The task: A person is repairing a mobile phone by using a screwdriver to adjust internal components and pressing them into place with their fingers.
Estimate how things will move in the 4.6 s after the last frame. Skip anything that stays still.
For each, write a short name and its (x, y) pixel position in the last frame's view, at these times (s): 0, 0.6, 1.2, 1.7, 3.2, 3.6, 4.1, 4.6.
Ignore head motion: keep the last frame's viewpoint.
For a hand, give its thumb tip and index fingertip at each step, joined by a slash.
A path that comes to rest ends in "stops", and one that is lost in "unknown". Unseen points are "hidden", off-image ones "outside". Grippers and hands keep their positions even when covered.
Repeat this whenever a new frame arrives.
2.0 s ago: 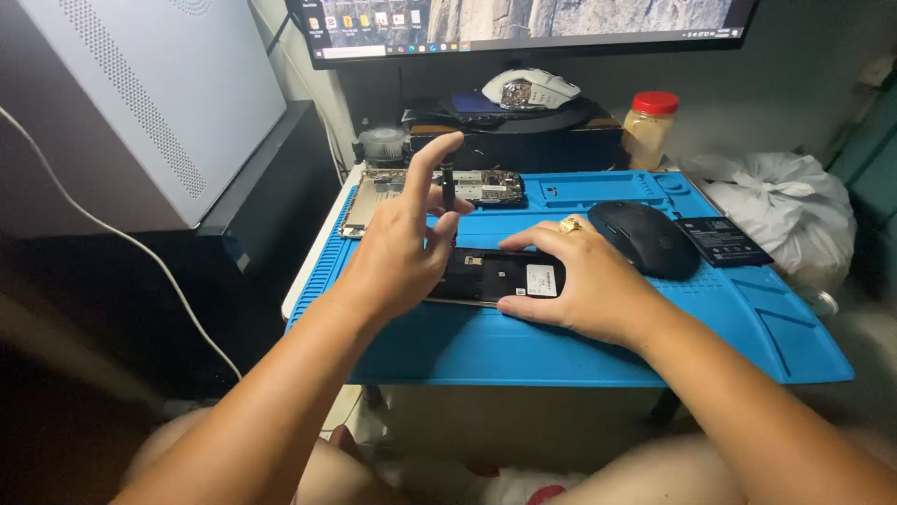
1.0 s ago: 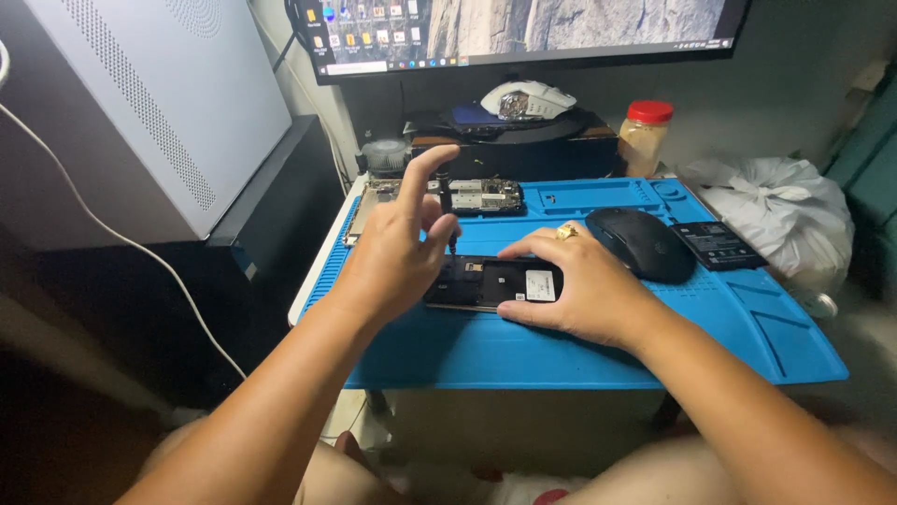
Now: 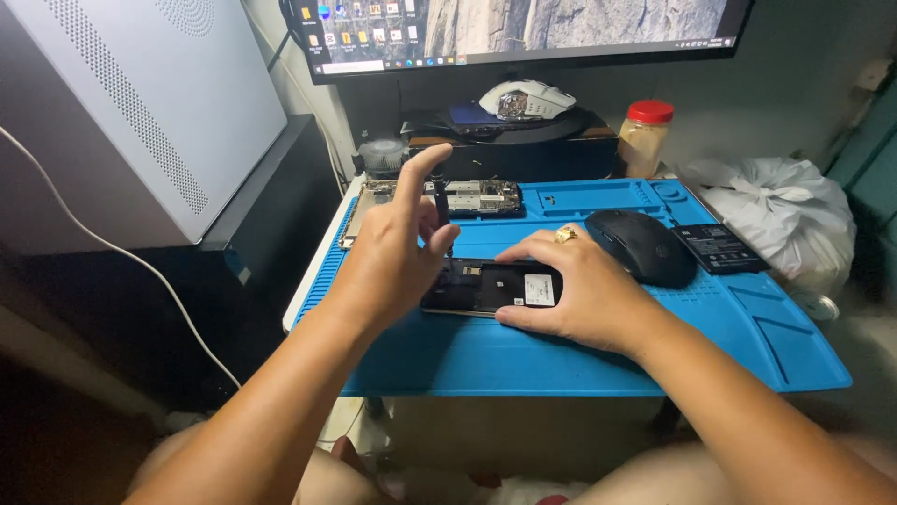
black precision screwdriver: (444, 215) (393, 190) (418, 227) (443, 238) (472, 237) stops
left hand: (449, 232)/(445, 150) (415, 199)/(399, 192) (440, 238)/(387, 164) (464, 261)/(426, 186) (467, 257)/(473, 183) (475, 256)/(473, 184) (472, 261)/(474, 183) (468, 263)/(474, 180)

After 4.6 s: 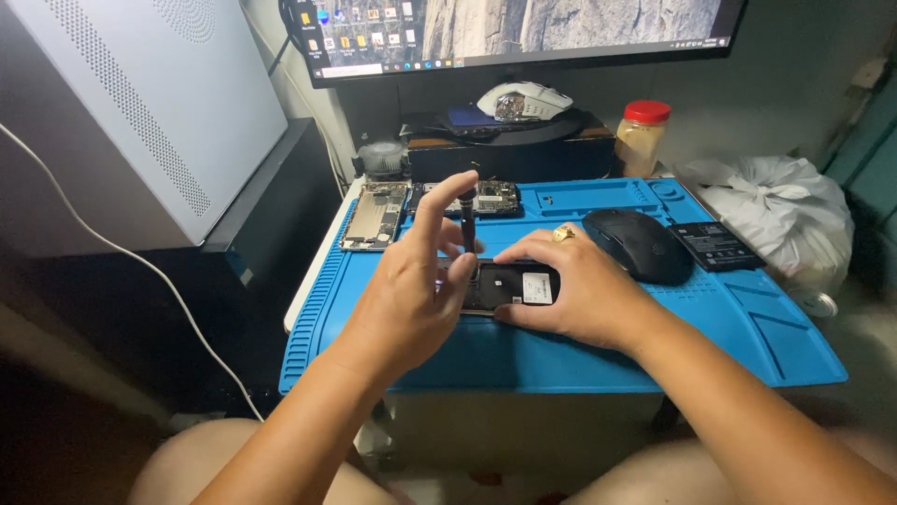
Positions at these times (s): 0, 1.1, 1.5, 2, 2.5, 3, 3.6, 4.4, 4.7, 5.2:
black precision screwdriver: (468, 233) (374, 204) (361, 201) (371, 246) (389, 246) (410, 239) (416, 231) stops
left hand: (466, 261)/(471, 179) (396, 216)/(379, 203) (381, 206)/(364, 193) (394, 251)/(373, 230) (407, 260)/(394, 225) (428, 267)/(407, 187) (414, 245)/(418, 176) stops

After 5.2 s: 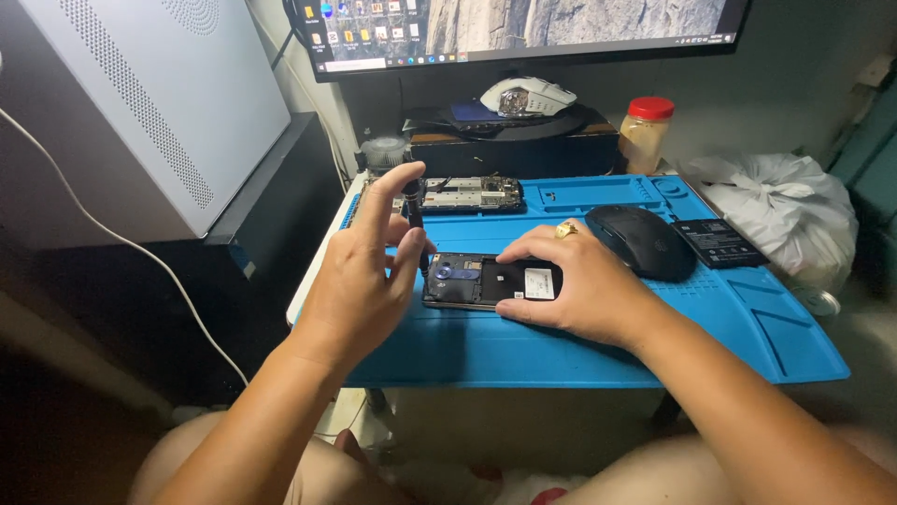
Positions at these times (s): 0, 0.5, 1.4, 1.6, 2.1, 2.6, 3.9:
black precision screwdriver: (418, 224) (415, 226) (374, 199) (379, 196) (343, 208) (343, 211) (352, 211)
black phone with white label: (492, 282) (491, 283) (492, 282) (492, 280) (492, 281) (503, 284) (532, 204)
left hand: (419, 233)/(421, 171) (421, 238)/(419, 169) (387, 197)/(370, 192) (394, 192)/(377, 193) (335, 189)/(323, 191) (336, 192)/(329, 192) (348, 191)/(340, 202)
right hand: (502, 312)/(499, 266) (500, 311)/(498, 268) (500, 313)/(502, 266) (498, 312)/(502, 267) (498, 304)/(508, 259) (528, 308)/(534, 245) (543, 174)/(562, 140)

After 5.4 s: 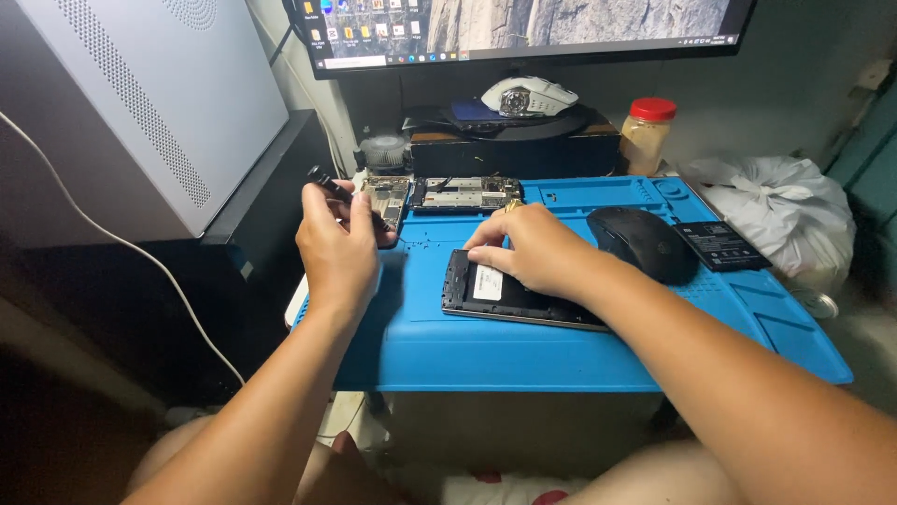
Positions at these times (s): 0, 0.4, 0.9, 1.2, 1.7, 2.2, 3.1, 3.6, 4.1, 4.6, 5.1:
black precision screwdriver: (356, 205) (361, 205) (359, 207) (376, 211) (380, 207) (409, 214) (350, 204) (343, 214) stops
left hand: (358, 195)/(352, 190) (366, 195)/(357, 188) (367, 203)/(354, 195) (381, 209)/(370, 195) (388, 207)/(372, 191) (412, 215)/(395, 188) (357, 197)/(325, 190) (336, 208)/(316, 196) stops

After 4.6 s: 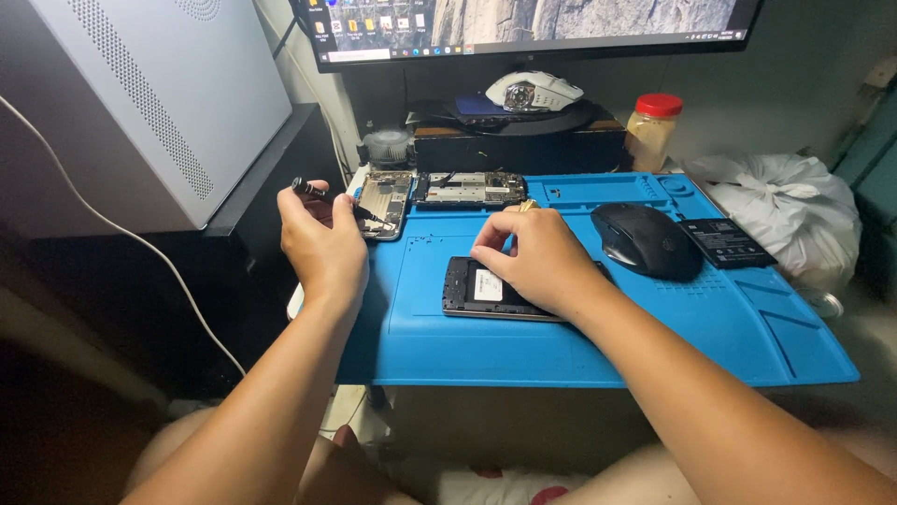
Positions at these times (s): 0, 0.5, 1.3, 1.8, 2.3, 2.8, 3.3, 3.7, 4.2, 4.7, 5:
left hand: (338, 202)/(319, 189) (340, 200)/(321, 188) (337, 200)/(320, 187) (338, 201)/(322, 188) (338, 201)/(320, 188) (340, 196)/(337, 195) stops

